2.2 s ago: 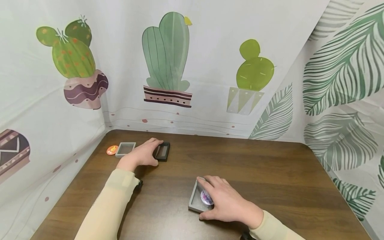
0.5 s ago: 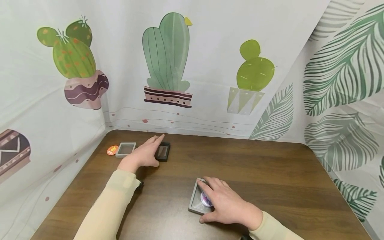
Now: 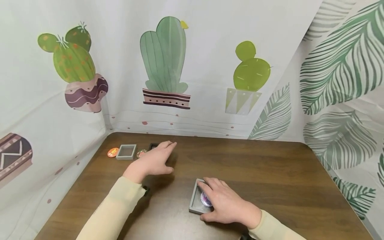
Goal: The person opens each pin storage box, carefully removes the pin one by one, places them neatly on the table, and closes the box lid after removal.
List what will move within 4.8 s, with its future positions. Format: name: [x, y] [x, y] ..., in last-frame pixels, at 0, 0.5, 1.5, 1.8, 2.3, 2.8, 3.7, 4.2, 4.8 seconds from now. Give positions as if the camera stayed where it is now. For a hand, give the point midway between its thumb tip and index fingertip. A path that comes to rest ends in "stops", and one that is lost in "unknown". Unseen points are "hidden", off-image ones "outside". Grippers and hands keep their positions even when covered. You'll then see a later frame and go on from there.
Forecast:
round purple pin badge: [208, 199] [208, 198] [208, 198] [206, 197] [202, 197] stops
left hand: [170, 155] [185, 185] [193, 195] [191, 193] [185, 190] [183, 189] [182, 186] [185, 185] [188, 197]
right hand: [195, 197] [197, 198] [197, 198] [197, 199] [198, 205] [200, 200] [202, 194] stops

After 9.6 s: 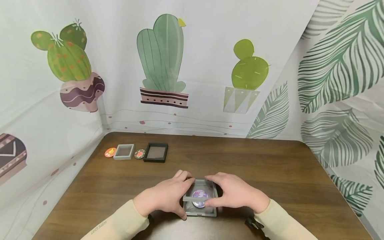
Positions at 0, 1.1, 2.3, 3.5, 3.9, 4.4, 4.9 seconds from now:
large gray hinged pin box: [200, 198] [200, 198] [201, 198] [201, 195] [201, 193] stops
left hand: [188, 197] [187, 192] [186, 194] [185, 190] stops
right hand: [201, 188] [203, 184] [205, 180] [206, 174] [208, 171] stops

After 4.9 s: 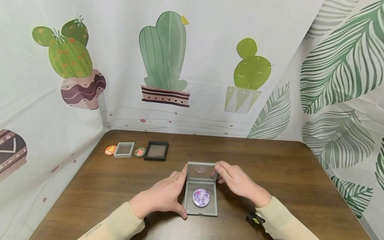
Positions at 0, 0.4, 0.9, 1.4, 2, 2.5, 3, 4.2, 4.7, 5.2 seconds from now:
right hand: [210, 169] [211, 169] [210, 167] [213, 164] [212, 167] [209, 171] [210, 180] stops

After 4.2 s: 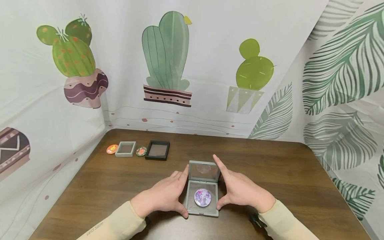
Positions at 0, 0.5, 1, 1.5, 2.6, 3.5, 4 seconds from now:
left hand: [185, 189] [184, 191] [189, 193] [193, 194] [199, 196] [200, 199] [199, 201]

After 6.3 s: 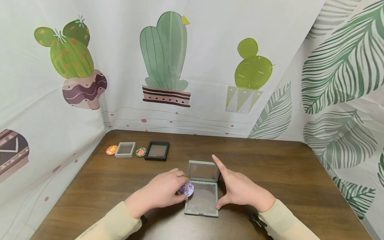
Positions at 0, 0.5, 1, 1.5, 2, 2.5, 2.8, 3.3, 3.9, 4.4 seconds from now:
round purple pin badge: [185, 189] [173, 184] [159, 179] [144, 174] [134, 170] [123, 169] [117, 169] [110, 170] [104, 169] [103, 169]
left hand: [183, 189] [171, 184] [158, 180] [143, 174] [134, 170] [123, 168] [117, 168] [109, 169] [103, 170] [102, 170]

